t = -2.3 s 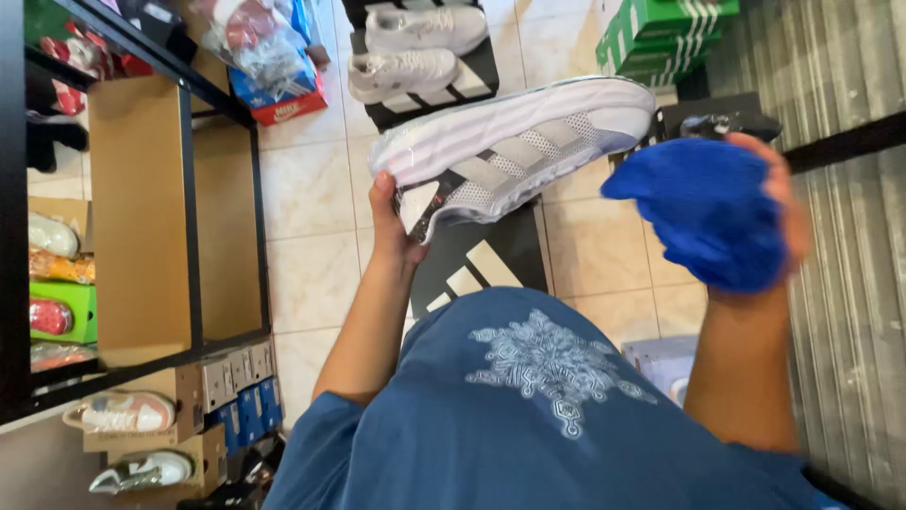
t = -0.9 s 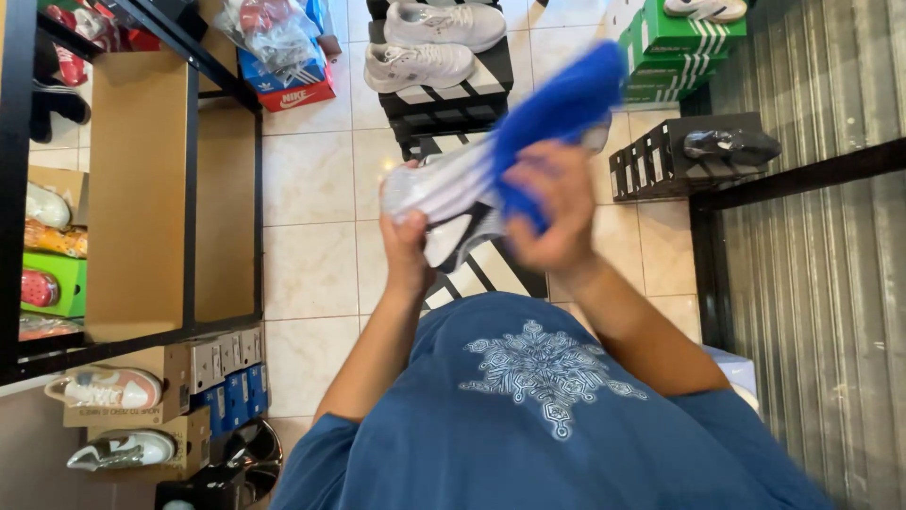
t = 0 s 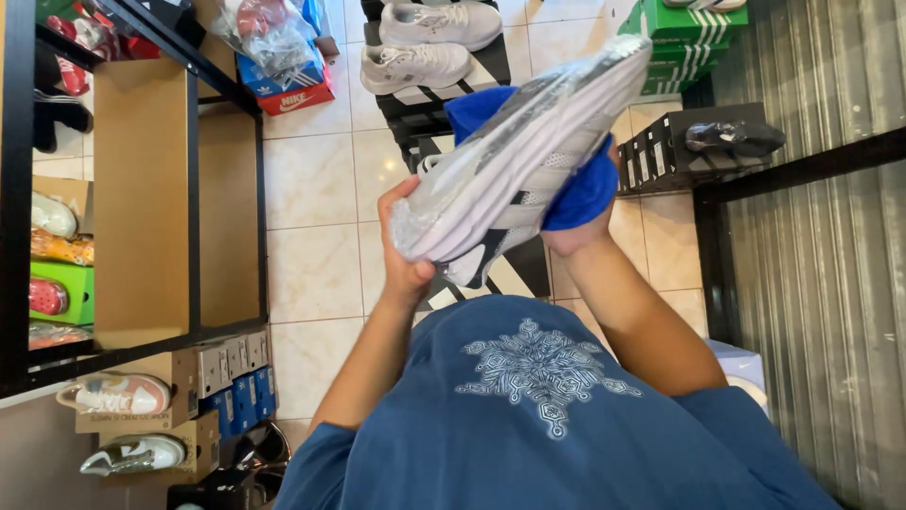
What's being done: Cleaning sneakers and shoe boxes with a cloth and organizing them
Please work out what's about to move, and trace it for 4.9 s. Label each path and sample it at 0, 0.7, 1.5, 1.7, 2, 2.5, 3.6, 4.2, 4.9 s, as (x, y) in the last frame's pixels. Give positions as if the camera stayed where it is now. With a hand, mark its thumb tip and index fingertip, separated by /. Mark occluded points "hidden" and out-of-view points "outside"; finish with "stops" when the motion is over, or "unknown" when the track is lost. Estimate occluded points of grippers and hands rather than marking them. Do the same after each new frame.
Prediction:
white plastic-wrapped sneaker: (517, 163) (462, 165) (409, 139) (465, 155) (448, 154) (480, 209) (445, 120) (540, 165) (486, 133)
blue cloth: (578, 191) (540, 134) (512, 187) (546, 115) (527, 129) (505, 69) (566, 192) (616, 139) (549, 176)
left hand: (429, 274)/(408, 179) (411, 223)/(423, 188) (369, 210)/(419, 180) (410, 202)/(463, 183) (386, 201)/(450, 187) (461, 235)/(455, 177) (411, 181)/(439, 146) (494, 220)/(483, 170) (474, 204)/(439, 150)
right hand: (614, 115)/(580, 103) (509, 186)/(548, 95) (517, 222)/(506, 169) (555, 159)/(543, 53) (513, 175)/(532, 87) (492, 140)/(493, 57) (534, 244)/(606, 193) (610, 123)/(595, 100) (536, 205)/(569, 140)

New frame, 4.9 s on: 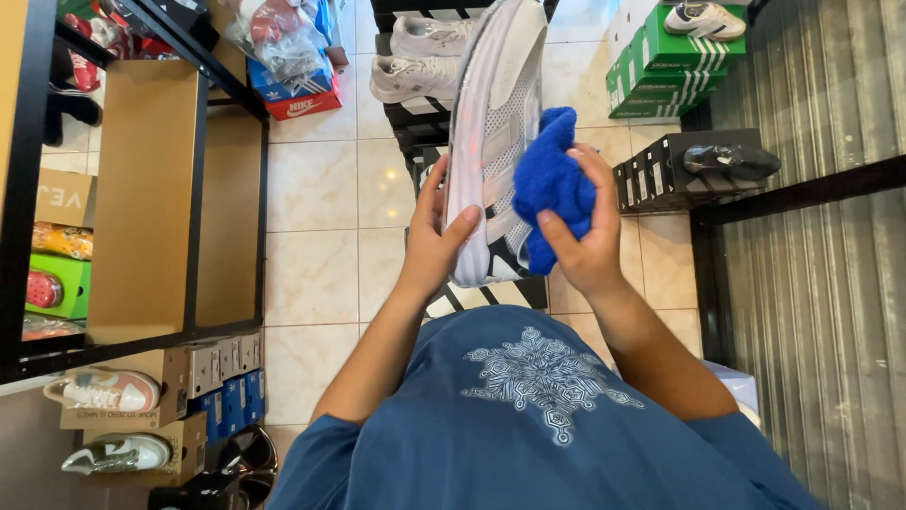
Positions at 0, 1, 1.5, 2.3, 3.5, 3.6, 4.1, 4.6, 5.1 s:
white plastic-wrapped sneaker: (493, 142) (587, 175) (576, 183) (575, 187) (510, 216) (459, 248) (520, 232) (472, 251) (468, 280)
blue cloth: (552, 184) (511, 154) (506, 154) (590, 265) (604, 134) (529, 173) (618, 166) (576, 232) (563, 303)
left hand: (478, 208)/(446, 157) (435, 218)/(478, 224) (446, 211)/(488, 219) (456, 227)/(485, 239) (449, 226)/(455, 218) (436, 224)/(455, 219) (454, 271)/(432, 213) (398, 283)/(383, 242) (380, 291)/(390, 227)
right hand: (538, 211)/(572, 151) (608, 196)/(578, 155) (624, 199)/(591, 152) (669, 207)/(631, 148) (535, 212)/(561, 152) (486, 266)/(483, 225) (653, 157)/(626, 155) (575, 218)/(583, 209) (550, 296)/(570, 279)

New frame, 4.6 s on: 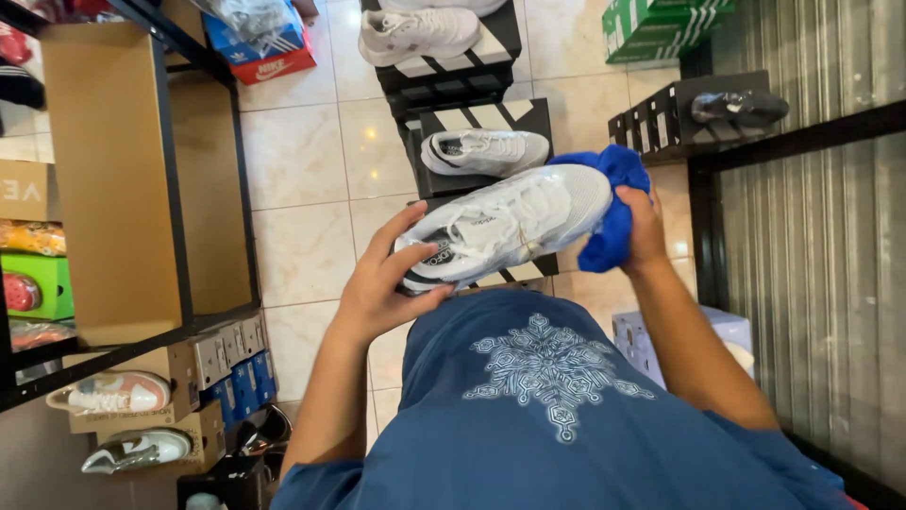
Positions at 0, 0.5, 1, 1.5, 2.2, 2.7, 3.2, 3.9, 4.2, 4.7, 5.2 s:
white plastic-wrapped sneaker: (507, 227) (501, 255) (528, 143) (513, 143) (477, 154) hidden hidden hidden hidden hidden hidden
blue cloth: (617, 198) (604, 273) (614, 153) (601, 153) (555, 221) (489, 247) (442, 241) (505, 242) (470, 252) (453, 242) (540, 246)
black Adidas shoe box: (503, 275) (503, 275) (503, 275) (503, 275) (503, 275) (509, 242) (508, 251) (489, 257) stops
left hand: (453, 282)/(438, 243) (422, 283)/(432, 218) (476, 164)/(488, 111) (473, 152)/(483, 105) (419, 193)/(408, 188) (439, 258)/(429, 257) (436, 268)/(428, 266) (433, 266)/(422, 263) (434, 271)/(423, 267) (434, 275)/(424, 272) (429, 267)/(420, 266)
right hand: (618, 184)/(624, 172) (591, 267)/(609, 246) (606, 150)/(620, 130) (605, 148)/(615, 146) (523, 260)/(539, 234) (471, 271)/(476, 243) (436, 234)/(438, 224) (485, 226)/(494, 239) (453, 238)/(448, 241) (437, 229)/(432, 237) (523, 233)/(535, 234)

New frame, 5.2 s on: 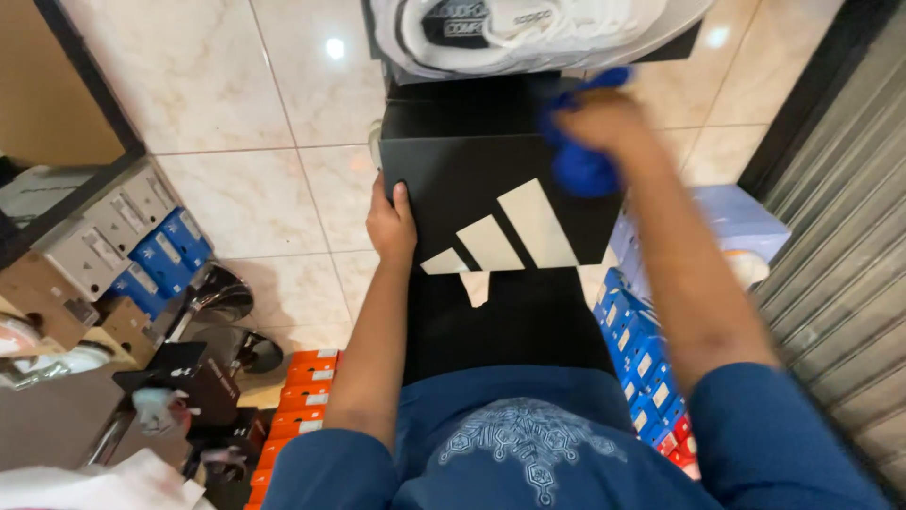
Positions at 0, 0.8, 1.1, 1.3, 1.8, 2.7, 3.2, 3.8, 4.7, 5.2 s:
blue cloth: (583, 142) (448, 168) (625, 154) (510, 134) (623, 159) (469, 260) (425, 268) (442, 311) (398, 221) (392, 133)
black Adidas shoe box: (503, 198) (517, 193) (503, 195) (517, 187) (518, 189) (529, 188) (519, 170) (500, 176) (509, 152) (518, 162)
left hand: (400, 187)/(384, 170) (392, 180)/(394, 164) (394, 178)/(394, 165) (396, 185)/(399, 176) (421, 182)/(401, 176) (419, 178)/(401, 173) (401, 173)/(382, 167) (442, 316)/(420, 275) (392, 214)/(387, 218) (377, 128)/(373, 127)
right hand: (563, 117)/(580, 109) (433, 221)/(427, 182) (577, 182)/(605, 140) (469, 176)/(493, 122) (628, 133)/(670, 105) (506, 251)/(482, 262) (472, 247)/(464, 262) (454, 278)/(437, 277) (556, 155)/(647, 90) (563, 161)/(653, 101)

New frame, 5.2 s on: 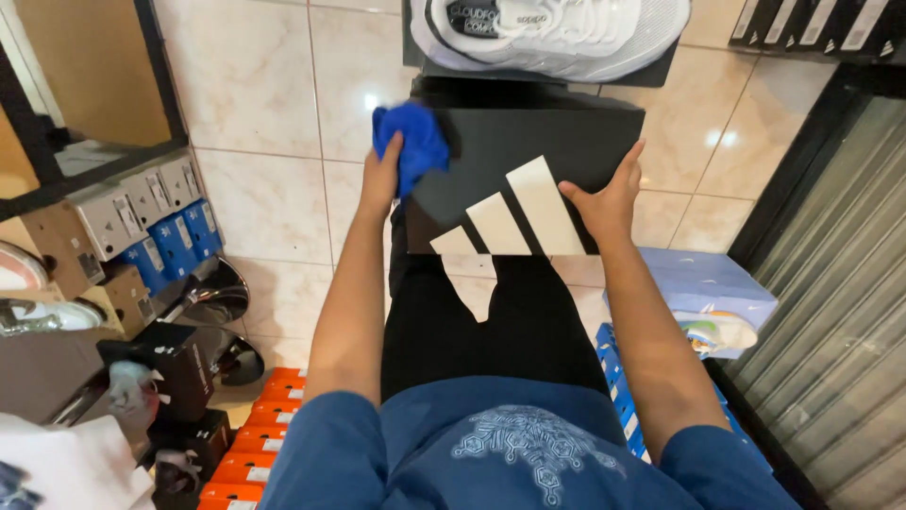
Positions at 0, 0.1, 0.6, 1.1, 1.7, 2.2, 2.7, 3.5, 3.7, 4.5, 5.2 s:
blue cloth: (412, 142) (403, 190) (389, 195) (667, 144) (540, 55) (578, 45) (622, 30) (461, 9) (488, 75) (537, 325) (484, 274)
black Adidas shoe box: (521, 180) (514, 187) (522, 162) (567, 144) (545, 132) (531, 129) (543, 117) (533, 110) (539, 103) (547, 201) (490, 187)
left hand: (400, 133)/(396, 136) (394, 182)/(393, 190) (420, 169)/(406, 176) (499, 172)/(496, 138) (366, 27)/(405, 13) (363, 18)/outside (351, 19)/outside (331, 16)/outside (333, 16)/outside (382, 166)/(415, 172) (443, 152)/(434, 117)
right hand: (560, 183)/(643, 138) (567, 186)/(636, 144) (698, 145)/(692, 122) (624, 168)/(643, 162) (501, 92)/(537, 72) (537, 64)/(580, 43) (577, 52)/(617, 31) (396, 34)/(437, 7) (454, 101)/(482, 92) (533, 319)/(528, 327) (487, 245)/(494, 236)

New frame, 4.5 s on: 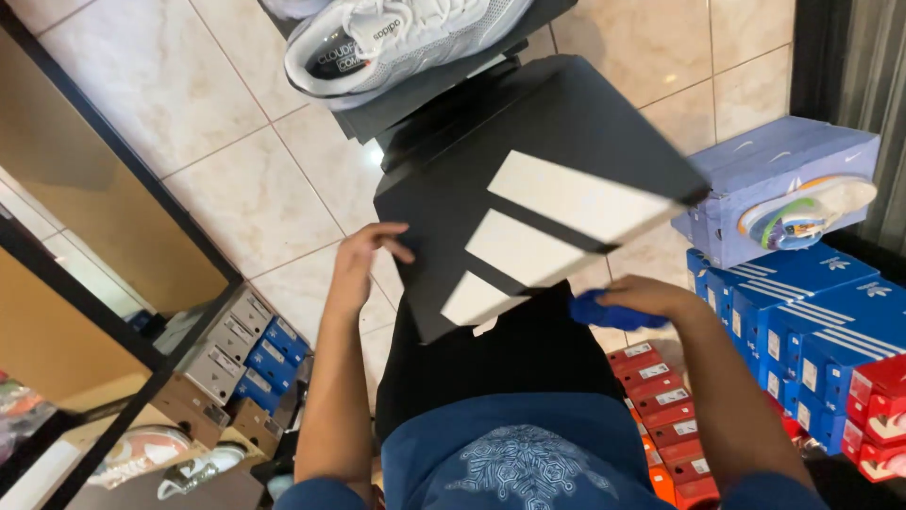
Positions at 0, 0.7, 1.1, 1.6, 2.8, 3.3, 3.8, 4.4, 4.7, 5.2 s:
blue cloth: (612, 312) (539, 277) (531, 294) (656, 302) (746, 72) (620, 59) (702, 70) (662, 151) (570, 71) (441, 124)
black Adidas shoe box: (531, 205) (495, 197) (482, 211) (656, 190) (677, 9) outside (720, 9) (790, 41) stops
left hand: (363, 246)/(406, 229) (439, 188)/(424, 157) (413, 228)/(412, 166) (586, 200)/(600, 121) outside outside outside (632, 173)/(639, 160) (455, 144)/(421, 137) (407, 147)/(391, 135)
right hand: (602, 308)/(604, 315) (526, 250)/(537, 233) (520, 262)/(526, 249) (670, 275)/(662, 247) (728, 76)/(762, 65) (642, 42)/(625, 58) (731, 46)/(682, 50) (695, 125)/(659, 122) (559, 137)/(568, 103) (440, 172)/(427, 139)

